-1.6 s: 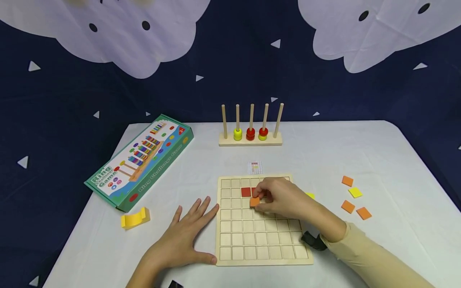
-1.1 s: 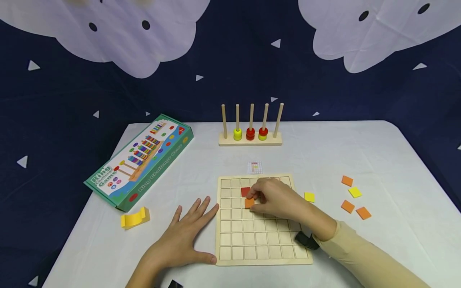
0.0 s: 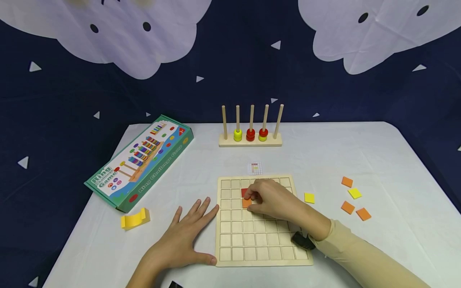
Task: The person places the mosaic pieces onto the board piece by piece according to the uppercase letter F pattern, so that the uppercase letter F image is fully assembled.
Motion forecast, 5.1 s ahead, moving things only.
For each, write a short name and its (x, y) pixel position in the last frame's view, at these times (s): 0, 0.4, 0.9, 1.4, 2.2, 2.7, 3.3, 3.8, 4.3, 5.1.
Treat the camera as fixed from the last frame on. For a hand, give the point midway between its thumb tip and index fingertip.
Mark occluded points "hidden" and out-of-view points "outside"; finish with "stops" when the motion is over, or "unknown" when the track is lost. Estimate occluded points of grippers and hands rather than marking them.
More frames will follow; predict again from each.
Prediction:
right hand: (248, 205) (251, 206) (280, 196) (301, 190) (327, 180) (342, 183) (350, 183) (347, 178) stops

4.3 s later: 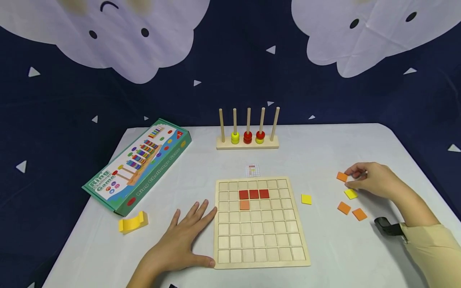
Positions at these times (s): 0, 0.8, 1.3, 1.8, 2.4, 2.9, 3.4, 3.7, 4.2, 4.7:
orange square tile: (342, 177) (341, 176) (334, 175) (309, 183) (276, 200) (257, 211) (249, 217) (247, 216) stops
right hand: (348, 181) (346, 179) (339, 178) (312, 187) (283, 202) (262, 213) (255, 218) (253, 217) stops

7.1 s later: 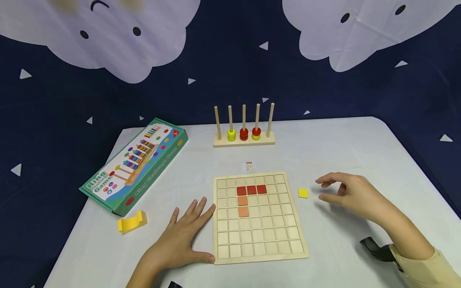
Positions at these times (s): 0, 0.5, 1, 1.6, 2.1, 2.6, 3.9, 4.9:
orange square tile: (339, 200) (339, 200) (339, 200) (335, 198) (334, 198) (334, 198) (329, 195) (286, 198)
right hand: (318, 191) (337, 197) (338, 203) (334, 200) (337, 200) (338, 200) (332, 198) (290, 201)

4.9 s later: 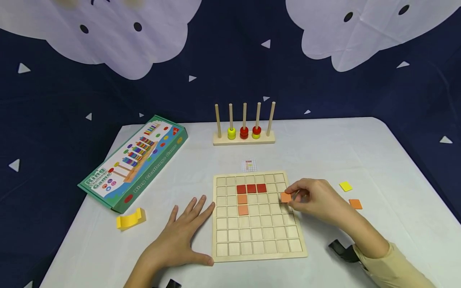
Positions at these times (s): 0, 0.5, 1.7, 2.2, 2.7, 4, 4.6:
orange square tile: (286, 198) (264, 208) (247, 220) stops
right hand: (290, 200) (269, 211) (251, 223) (248, 224) (248, 225) (258, 219) (295, 203)

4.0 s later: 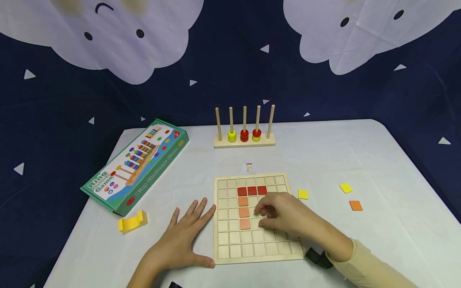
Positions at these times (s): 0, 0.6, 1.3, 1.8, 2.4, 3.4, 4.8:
orange square tile: (356, 206) (356, 206) (356, 206) (356, 206) (356, 205) (352, 203) (283, 213)
right hand: (259, 220) (296, 204) (346, 201) (357, 206) (358, 206) (355, 205) (288, 217)

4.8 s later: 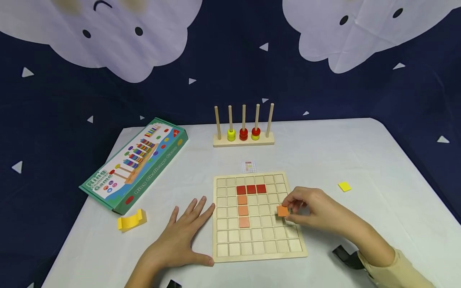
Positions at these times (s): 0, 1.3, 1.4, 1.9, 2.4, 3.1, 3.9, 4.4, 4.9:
orange square tile: (282, 211) (249, 232) (249, 233) (245, 233) stops
right hand: (287, 215) (253, 233) (252, 234) (250, 235) (250, 236) (248, 237) (265, 217) (296, 193) (307, 191)

